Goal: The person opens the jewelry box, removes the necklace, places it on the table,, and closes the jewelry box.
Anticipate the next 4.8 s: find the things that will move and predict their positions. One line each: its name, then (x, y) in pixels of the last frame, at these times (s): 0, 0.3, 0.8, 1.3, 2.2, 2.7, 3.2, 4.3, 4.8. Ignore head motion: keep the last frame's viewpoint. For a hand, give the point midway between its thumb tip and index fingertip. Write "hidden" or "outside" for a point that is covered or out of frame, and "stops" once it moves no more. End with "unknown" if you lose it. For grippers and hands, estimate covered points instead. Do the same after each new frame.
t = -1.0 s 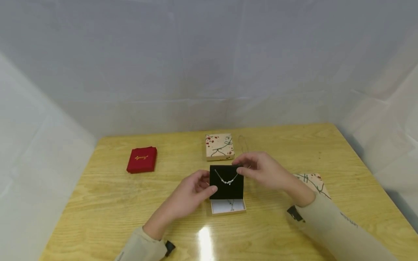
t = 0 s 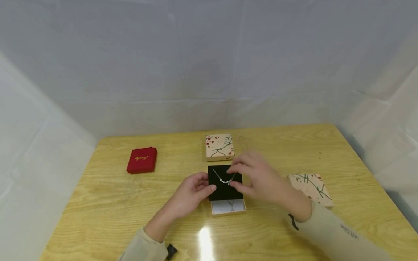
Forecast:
silver necklace: (225, 181) (225, 181) (222, 180) (223, 181) (222, 177) (220, 171) (217, 167) (222, 163) (227, 161)
right hand: (224, 177) (221, 182) (220, 183) (221, 184) (218, 178) (215, 170) (212, 165) (217, 161) (222, 158)

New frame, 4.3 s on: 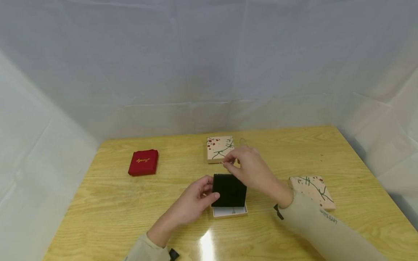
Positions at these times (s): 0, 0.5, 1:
silver necklace: (223, 165) (228, 163) (233, 161)
right hand: (218, 163) (223, 161) (228, 158)

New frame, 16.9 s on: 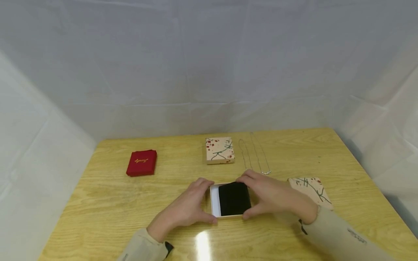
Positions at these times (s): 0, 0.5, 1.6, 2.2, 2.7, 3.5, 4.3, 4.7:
jewelry box base with white interior: (217, 202) (217, 202) (227, 201) stops
right hand: (232, 196) (232, 197) (233, 200) (231, 198) (229, 200) (228, 198) (258, 186) (274, 188)

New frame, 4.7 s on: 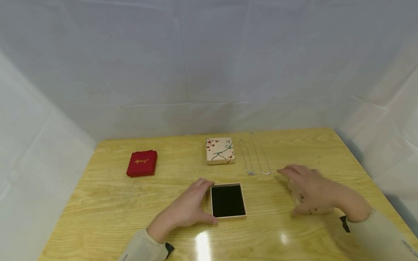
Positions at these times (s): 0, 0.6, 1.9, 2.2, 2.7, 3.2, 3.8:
black foam insert: (228, 201) (228, 201) (228, 201) (228, 201) (231, 201) (229, 201) (218, 203)
jewelry box base with white interior: (228, 202) (228, 201) hidden (230, 201) (231, 202) (231, 203) (221, 213)
floral jewelry box lid: (304, 197) (306, 197) (301, 196) (294, 192) (278, 191) (257, 194) (242, 197)
right hand: (275, 189) (288, 192) (285, 191) (275, 187) (258, 185) (241, 187) (227, 191)

